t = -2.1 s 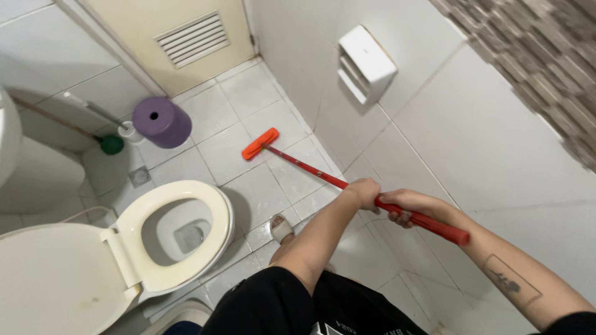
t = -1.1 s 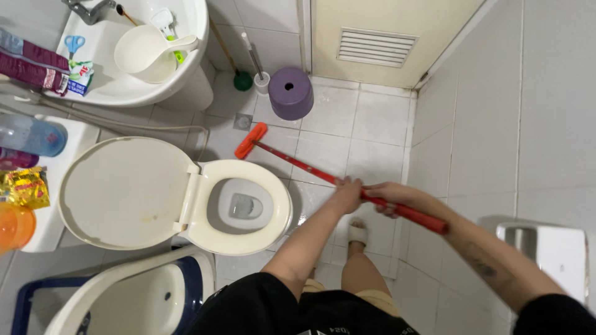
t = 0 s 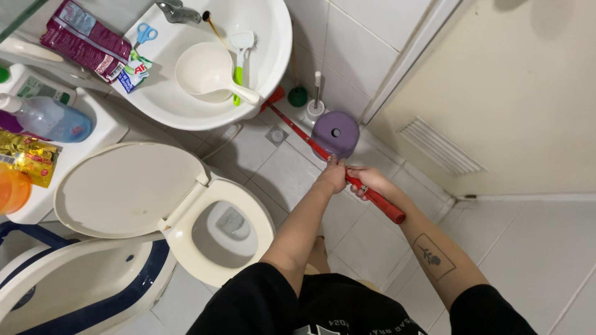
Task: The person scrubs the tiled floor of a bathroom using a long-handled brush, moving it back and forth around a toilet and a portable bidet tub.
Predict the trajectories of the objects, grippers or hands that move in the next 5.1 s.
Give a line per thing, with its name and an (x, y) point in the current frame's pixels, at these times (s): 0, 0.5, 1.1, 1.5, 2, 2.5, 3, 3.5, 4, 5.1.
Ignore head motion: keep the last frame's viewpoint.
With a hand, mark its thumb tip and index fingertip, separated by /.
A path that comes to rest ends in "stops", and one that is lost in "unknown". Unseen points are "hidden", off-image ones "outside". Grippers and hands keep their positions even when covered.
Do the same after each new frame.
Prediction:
red long-handled brush with orange head: (317, 149) (331, 136) (328, 154) (341, 151) (381, 186) (367, 255) (316, 326) outside outside outside
left hand: (346, 181)/(343, 158) (361, 165)/(356, 146) (371, 165)/(361, 159) (377, 152)/(369, 149) (441, 151)/(422, 154) (400, 194)/(382, 194) (341, 271)/(328, 268) outside outside outside
right hand: (350, 170)/(342, 171) (367, 153)/(358, 153) (375, 155)/(368, 160) (390, 142)/(381, 148) (443, 139)/(432, 144) (393, 187)/(392, 191) (329, 270)/(337, 271) outside outside outside

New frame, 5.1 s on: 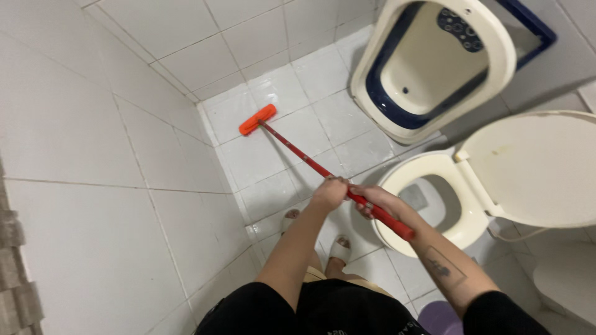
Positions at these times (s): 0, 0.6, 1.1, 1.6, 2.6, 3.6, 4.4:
red long-handled brush with orange head: (315, 167) (260, 138) (366, 167) (389, 193) (290, 162) (380, 169) (412, 175)
left hand: (345, 191)/(344, 187) (289, 166)/(283, 151) (385, 205)/(384, 193) (421, 251)/(419, 240) (320, 191)/(315, 176) (402, 208)/(402, 187) (434, 217)/(440, 206)
right hand: (353, 185)/(347, 197) (285, 153)/(279, 158) (398, 199)/(389, 209) (435, 240)/(427, 251) (322, 179)/(316, 188) (414, 198)/(405, 209) (464, 220)/(449, 221)

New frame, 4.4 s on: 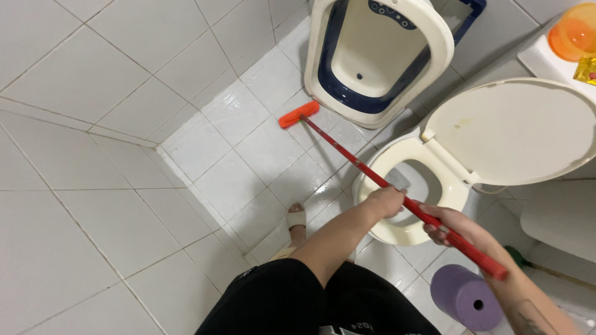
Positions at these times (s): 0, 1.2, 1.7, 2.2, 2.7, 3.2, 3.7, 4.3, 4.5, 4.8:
red long-handled brush with orange head: (369, 173) (207, 175) (279, 186) (357, 170) (298, 127) (316, 142) (353, 163) (262, 134) (223, 163) (203, 163)
left hand: (400, 207)/(403, 194) (242, 190)/(230, 174) (319, 190)/(318, 190) (393, 194)/(391, 182) (320, 159)/(318, 139) (343, 167)/(342, 162) (395, 200)/(393, 193) (301, 162)/(294, 153) (269, 183)/(260, 174) (243, 181)/(236, 172)
right hand: (424, 206)/(413, 209) (234, 180)/(237, 190) (326, 194)/(320, 197) (407, 193)/(406, 203) (324, 143)/(320, 152) (352, 160)/(348, 171) (409, 192)/(401, 201) (297, 149)/(291, 159) (262, 169)/(260, 175) (234, 170)/(233, 182)

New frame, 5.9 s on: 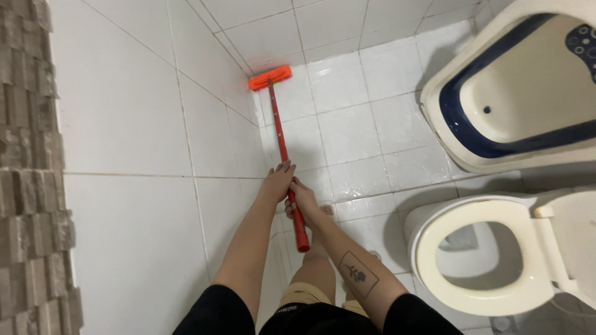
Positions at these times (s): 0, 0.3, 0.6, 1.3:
red long-handled brush with orange head: (283, 150) (290, 150) (348, 175) (379, 151)
left hand: (289, 180)/(293, 165) (297, 182)/(300, 166) (366, 207)/(362, 194) (384, 193)/(392, 166)
right hand: (291, 183)/(291, 175) (301, 184)/(298, 176) (377, 219)/(368, 211) (400, 180)/(391, 184)

